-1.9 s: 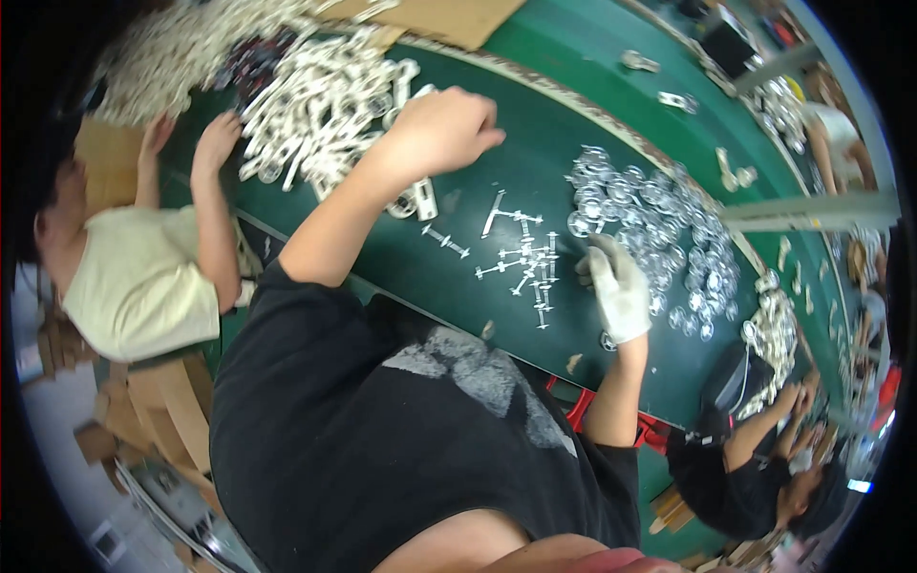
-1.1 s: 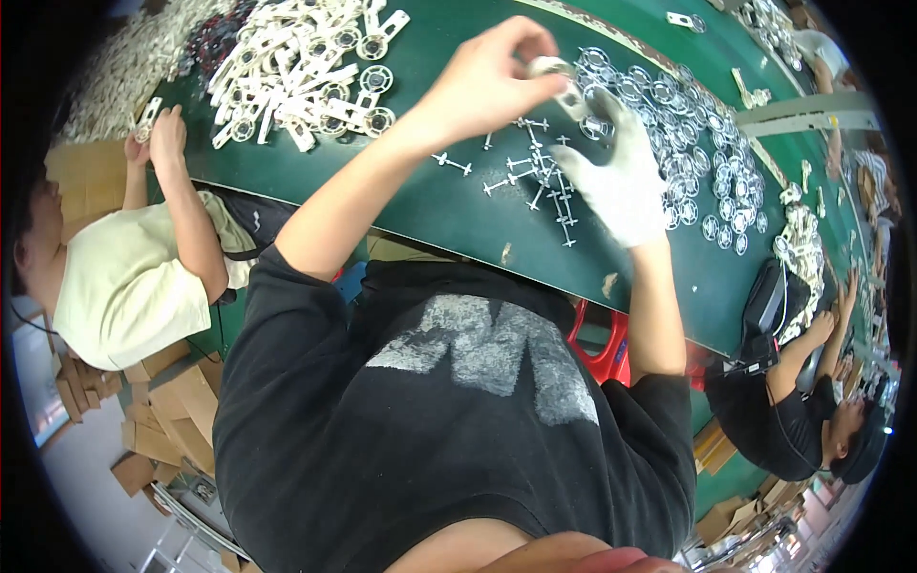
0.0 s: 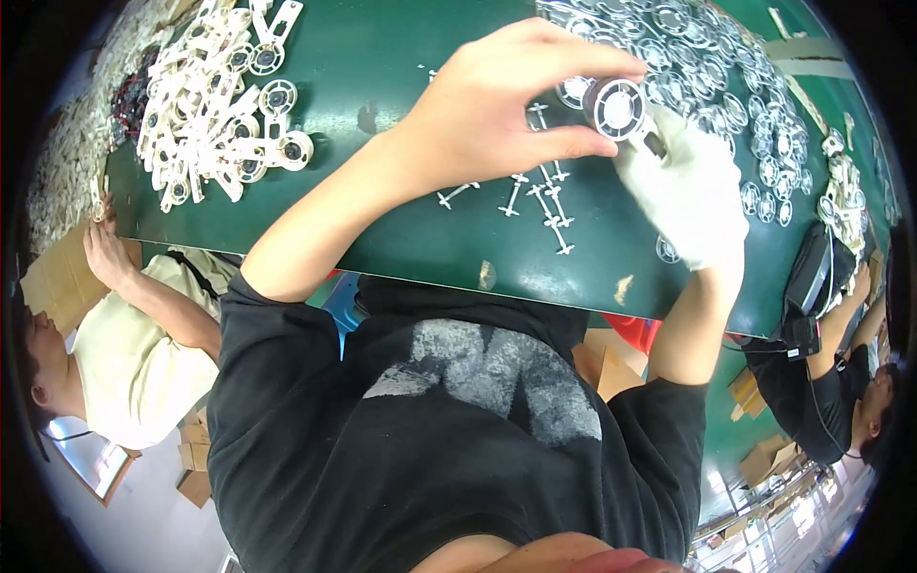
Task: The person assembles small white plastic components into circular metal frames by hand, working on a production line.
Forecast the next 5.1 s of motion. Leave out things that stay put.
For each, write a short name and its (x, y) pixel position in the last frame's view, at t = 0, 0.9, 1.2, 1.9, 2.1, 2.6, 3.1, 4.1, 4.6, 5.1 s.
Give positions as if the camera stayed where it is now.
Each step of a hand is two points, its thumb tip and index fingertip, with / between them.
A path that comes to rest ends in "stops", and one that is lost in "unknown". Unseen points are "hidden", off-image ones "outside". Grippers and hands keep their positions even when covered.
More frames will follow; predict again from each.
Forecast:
white plastic fan housing: (639, 130) (612, 146) (612, 148) (605, 100) outside hidden hidden hidden hidden hidden
round chrome grille: (618, 109) (592, 120) (592, 124) outside outside hidden hidden hidden hidden hidden
white plastic fan housing: hidden hidden hidden hidden hidden (290, 26) (701, 55) (593, 119) (594, 127) (600, 147)
round chrome grille: hidden hidden hidden hidden (576, 87) (576, 87) (576, 87) (558, 105) (560, 100) (580, 146)
left hand: (605, 146)/(635, 78) (567, 156)/(611, 89) (565, 155)/(618, 98) (607, 87)/(612, 71) outside (290, 36)/(280, 19) (593, 111)/(580, 37) (567, 127)/(580, 70) (560, 141)/(579, 78) (577, 192)/(611, 129)
right hand: (623, 129)/(631, 123) (587, 154)/(601, 132) (586, 154)/(592, 135) (583, 125)/(589, 96) (599, 113)/(605, 73) (590, 115)/(594, 74) (683, 70)/(697, 57) (586, 143)/(597, 100) (583, 151)/(594, 103) (558, 163)/(558, 160)

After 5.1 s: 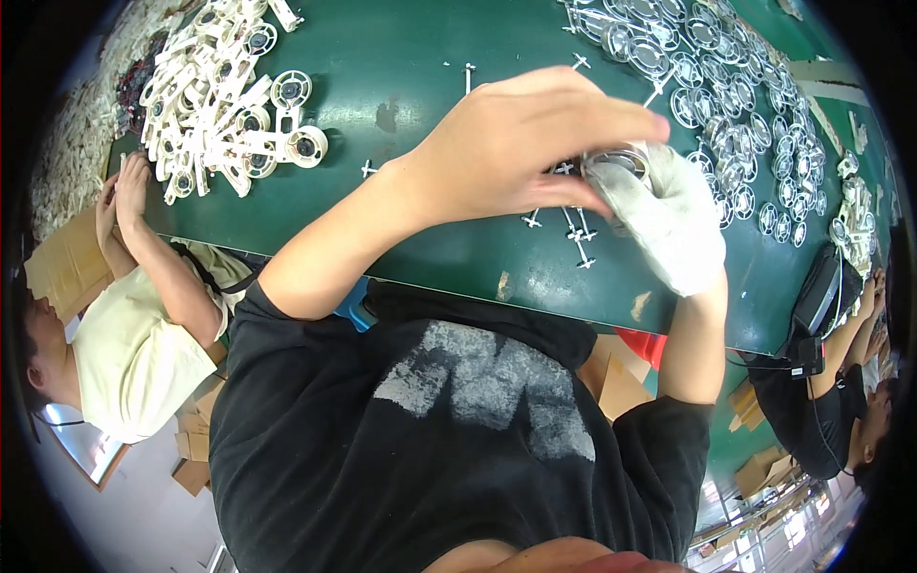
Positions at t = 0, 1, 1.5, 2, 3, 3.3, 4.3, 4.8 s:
white plastic fan housing: hidden outside (680, 88) (600, 61) (623, 94) (615, 126) (618, 124) hidden
round chrome grille: hidden hidden hidden (573, 19) (592, 57) (593, 93) hidden hidden
left hand: (604, 207)/(645, 146) outside (642, 54)/(681, 30) (565, 25)/(584, 7) (570, 87)/(610, 27) (580, 129)/(611, 62) (631, 150)/(647, 123) (309, 50)/(282, 32)
right hand: (586, 176)/(585, 171) (615, 131)/(612, 117) (660, 101)/(700, 71) (598, 76)/(617, 35) (600, 101)/(624, 82) (586, 133)/(607, 106) (596, 140)/(589, 120) (596, 130)/(596, 95)

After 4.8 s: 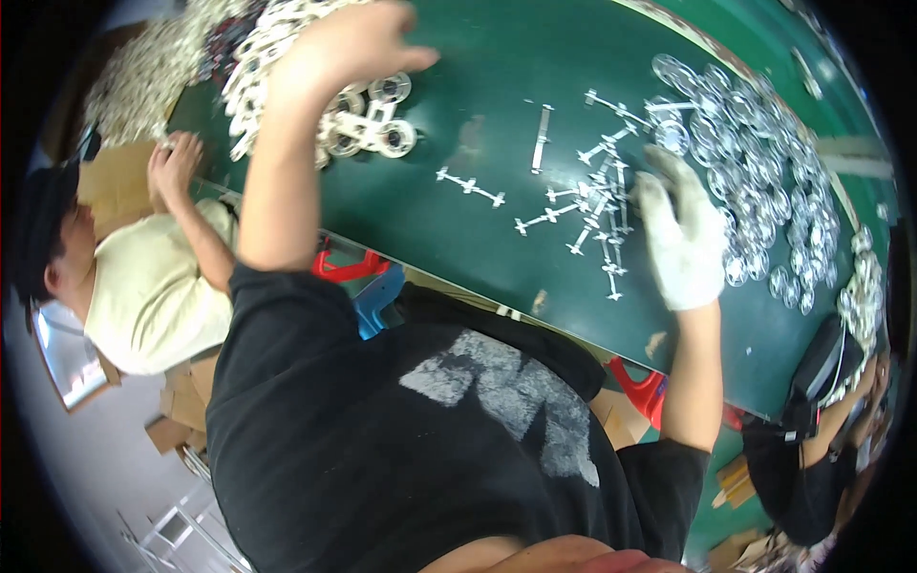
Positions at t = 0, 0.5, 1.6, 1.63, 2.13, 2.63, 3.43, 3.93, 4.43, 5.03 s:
white plastic fan housing: hidden (587, 98) (731, 175) (717, 184) (672, 199) (675, 208) hidden hidden hidden hidden
round chrome grille: hidden hidden (689, 157) (686, 163) (655, 168) (653, 185) hidden hidden hidden hidden
white plastic fan housing: hidden hidden hidden hidden hidden (689, 170) (697, 183) (708, 173) (788, 196) (733, 179)
left hand: (422, 56)/(399, 32) (609, 93)/(588, 72) (687, 162)/(738, 174) (686, 177)/(736, 173) (652, 205)/(688, 164) (645, 214)/(674, 181) outside (698, 183)/(692, 171) (674, 194)/(682, 154) (653, 149)/(646, 118)
right hand: (646, 183)/(650, 154) (606, 205)/(655, 137) (710, 176)/(732, 155) (697, 181)/(720, 156) (648, 202)/(679, 168) (650, 213)/(659, 187) (682, 189)/(714, 166) (704, 193)/(715, 159) (752, 182)/(740, 172) (707, 179)/(714, 177)

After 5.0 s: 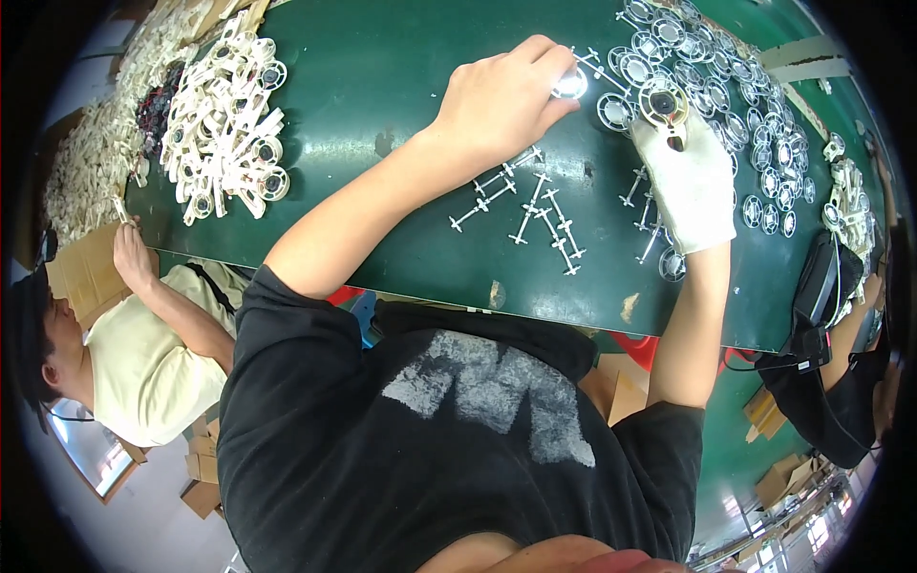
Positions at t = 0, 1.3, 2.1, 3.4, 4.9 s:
white plastic fan housing: (666, 112) (595, 136) hidden hidden hidden
white plastic fan housing: hidden hidden hidden (734, 57) (598, 167)
left hand: (575, 105)/(558, 75) (592, 142)/(606, 119) (258, 131)/(238, 111) (614, 138)/(620, 86) (564, 193)/(597, 138)
right hand: (640, 120)/(649, 116) (566, 160)/(571, 132) (581, 164)/(578, 143) (693, 68)/(704, 70) (568, 173)/(570, 173)

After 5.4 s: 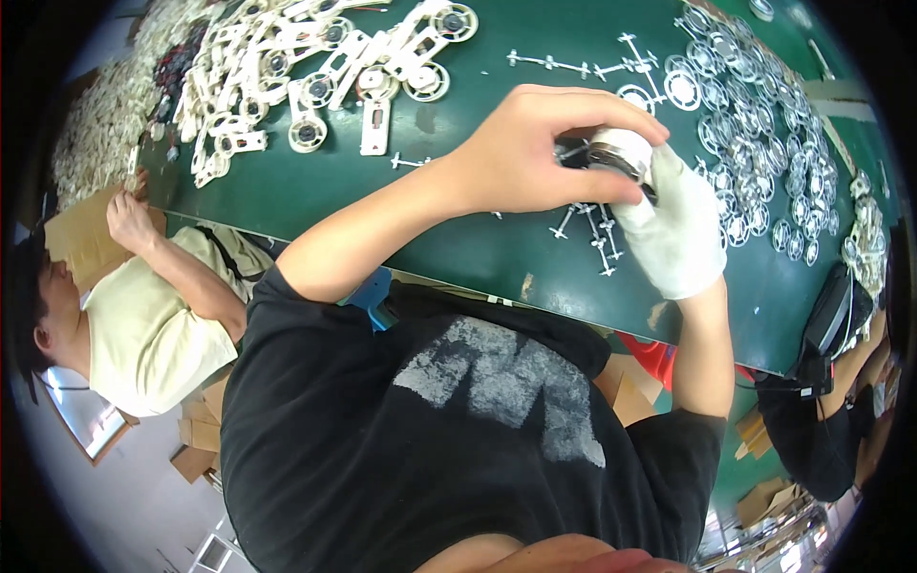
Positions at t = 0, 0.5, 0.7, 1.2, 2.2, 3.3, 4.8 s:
white plastic fan housing: (625, 160) (628, 103) hidden hidden hidden hidden hidden
round chrome grille: (613, 166) (590, 63) hidden hidden hidden hidden hidden
white plastic fan housing: hidden hidden hidden (467, 22) (679, 86) (643, 172) hidden
round chrome grille: (635, 102) (635, 102) (635, 102) (635, 102) hidden (621, 153) hidden
white plastic fan housing: hidden hidden hidden hidden (452, 9) (452, 9) (500, 8)
left hand: (625, 181)/(654, 144) (618, 54)/(617, 50) outside (493, 11)/outside (636, 95)/(607, 86) (607, 177)/(632, 136) (483, 28)/outside
right hand: (595, 182)/(609, 136) (620, 154)/(646, 104) (650, 137)/(666, 93) (602, 146)/(629, 97) (660, 101)/(660, 97) (625, 186)/(617, 183) (608, 147)/(620, 107)

